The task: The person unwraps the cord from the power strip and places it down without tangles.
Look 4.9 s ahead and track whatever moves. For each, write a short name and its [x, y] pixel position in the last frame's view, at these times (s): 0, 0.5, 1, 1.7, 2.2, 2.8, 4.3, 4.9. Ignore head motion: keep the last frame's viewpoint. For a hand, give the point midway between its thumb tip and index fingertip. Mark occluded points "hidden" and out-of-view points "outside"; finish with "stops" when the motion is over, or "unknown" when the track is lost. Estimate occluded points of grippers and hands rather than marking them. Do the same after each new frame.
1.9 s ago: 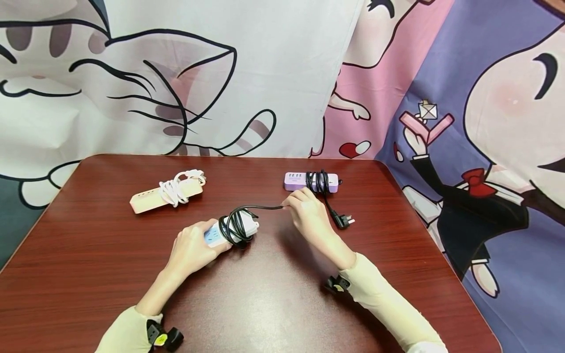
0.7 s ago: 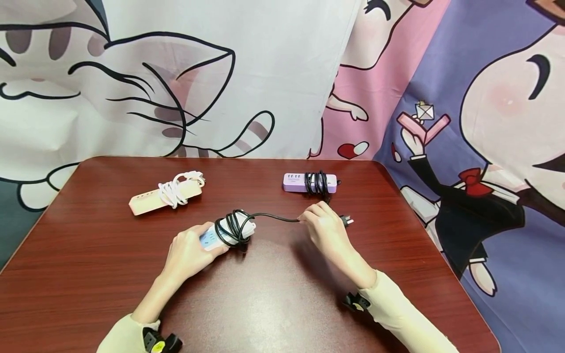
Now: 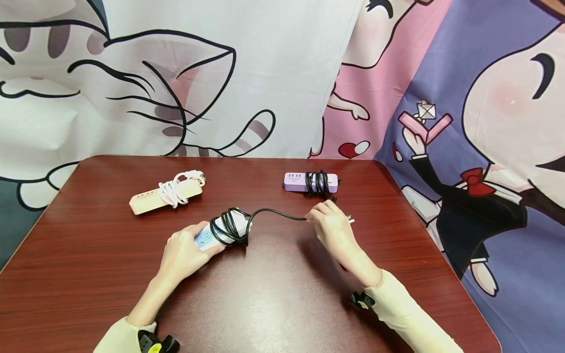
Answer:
right hand: [307, 217] [310, 211] [310, 204] [306, 197] [303, 193] [291, 192] [303, 184] [305, 194]

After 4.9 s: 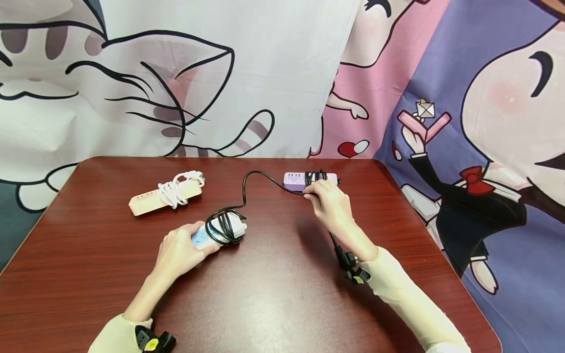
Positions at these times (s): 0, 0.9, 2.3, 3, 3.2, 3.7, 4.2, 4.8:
white and blue power strip with black cord: [218, 231] [197, 234] [203, 237] [210, 235] [212, 234] [216, 233] stops
left hand: [210, 236] [188, 240] [194, 244] [201, 242] [203, 241] stops
right hand: [305, 194] [297, 230] [285, 233] [249, 216] [247, 216] [250, 215] [255, 210] [260, 209]

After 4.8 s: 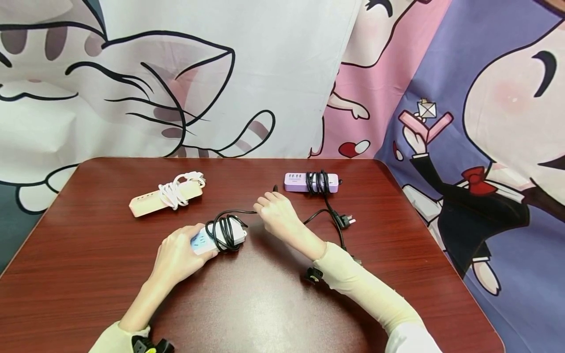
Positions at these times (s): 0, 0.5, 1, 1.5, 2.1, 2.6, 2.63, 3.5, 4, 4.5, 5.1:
white and blue power strip with black cord: [218, 236] [215, 236] [213, 233] [213, 230] [210, 227] [210, 226] [210, 226] [218, 230] [221, 235] [225, 239] [226, 242]
right hand: [261, 210] [262, 211] [272, 217] [285, 223] [287, 218] [292, 211] [292, 211] [289, 200] [287, 194] [285, 186] [281, 174]

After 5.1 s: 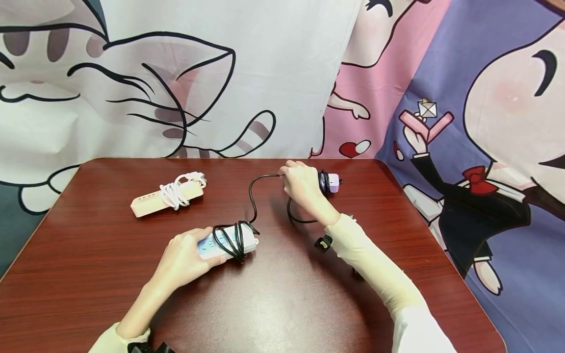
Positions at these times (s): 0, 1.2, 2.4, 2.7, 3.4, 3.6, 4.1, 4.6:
white and blue power strip with black cord: [227, 242] [218, 238] [208, 232] [207, 230] [205, 226] stops
left hand: [215, 244] [211, 243] [200, 236] [199, 235] [195, 232] stops
right hand: [282, 174] [297, 171] [312, 188] [319, 189] [331, 196] [330, 200] [320, 216] [313, 234]

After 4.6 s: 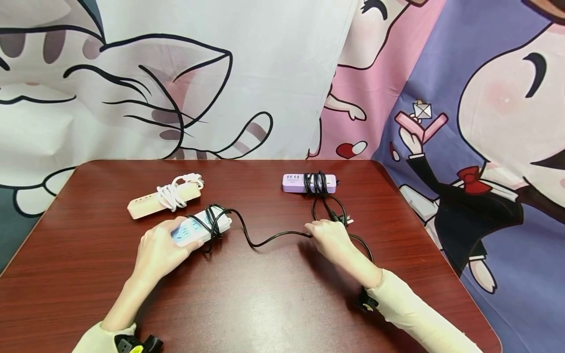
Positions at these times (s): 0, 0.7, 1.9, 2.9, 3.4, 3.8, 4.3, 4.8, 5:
white and blue power strip with black cord: [201, 227] [204, 226] [210, 226] [214, 228] [215, 229] [215, 229] [211, 227] stops
left hand: [191, 232] [193, 231] [200, 231] [204, 233] [205, 233] [205, 233] [201, 231] stops
right hand: [310, 235] [305, 235] [254, 207] [233, 220] [229, 227] [230, 230] [234, 232] [241, 226] [245, 224]

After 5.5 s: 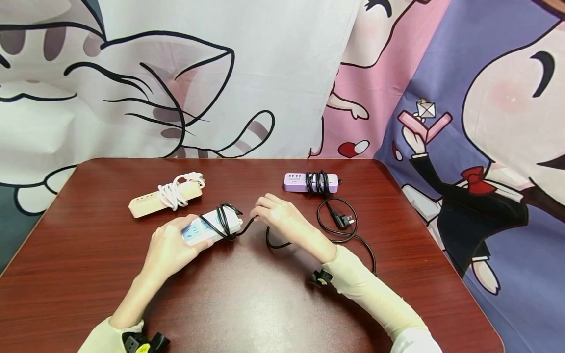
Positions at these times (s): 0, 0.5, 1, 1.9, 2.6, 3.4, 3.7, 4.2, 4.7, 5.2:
white and blue power strip with black cord: [211, 226] [213, 228] [216, 230] [218, 234] [214, 233] [210, 234] [209, 233] [208, 232] [212, 235] [217, 239]
left hand: [201, 231] [204, 233] [204, 233] [207, 238] [206, 238] [201, 236] [200, 237] [199, 237] [203, 239] [207, 242]
right hand: [251, 218] [253, 213] [255, 207] [257, 199] [265, 200] [276, 212] [282, 214] [288, 206] [287, 193] [277, 179]

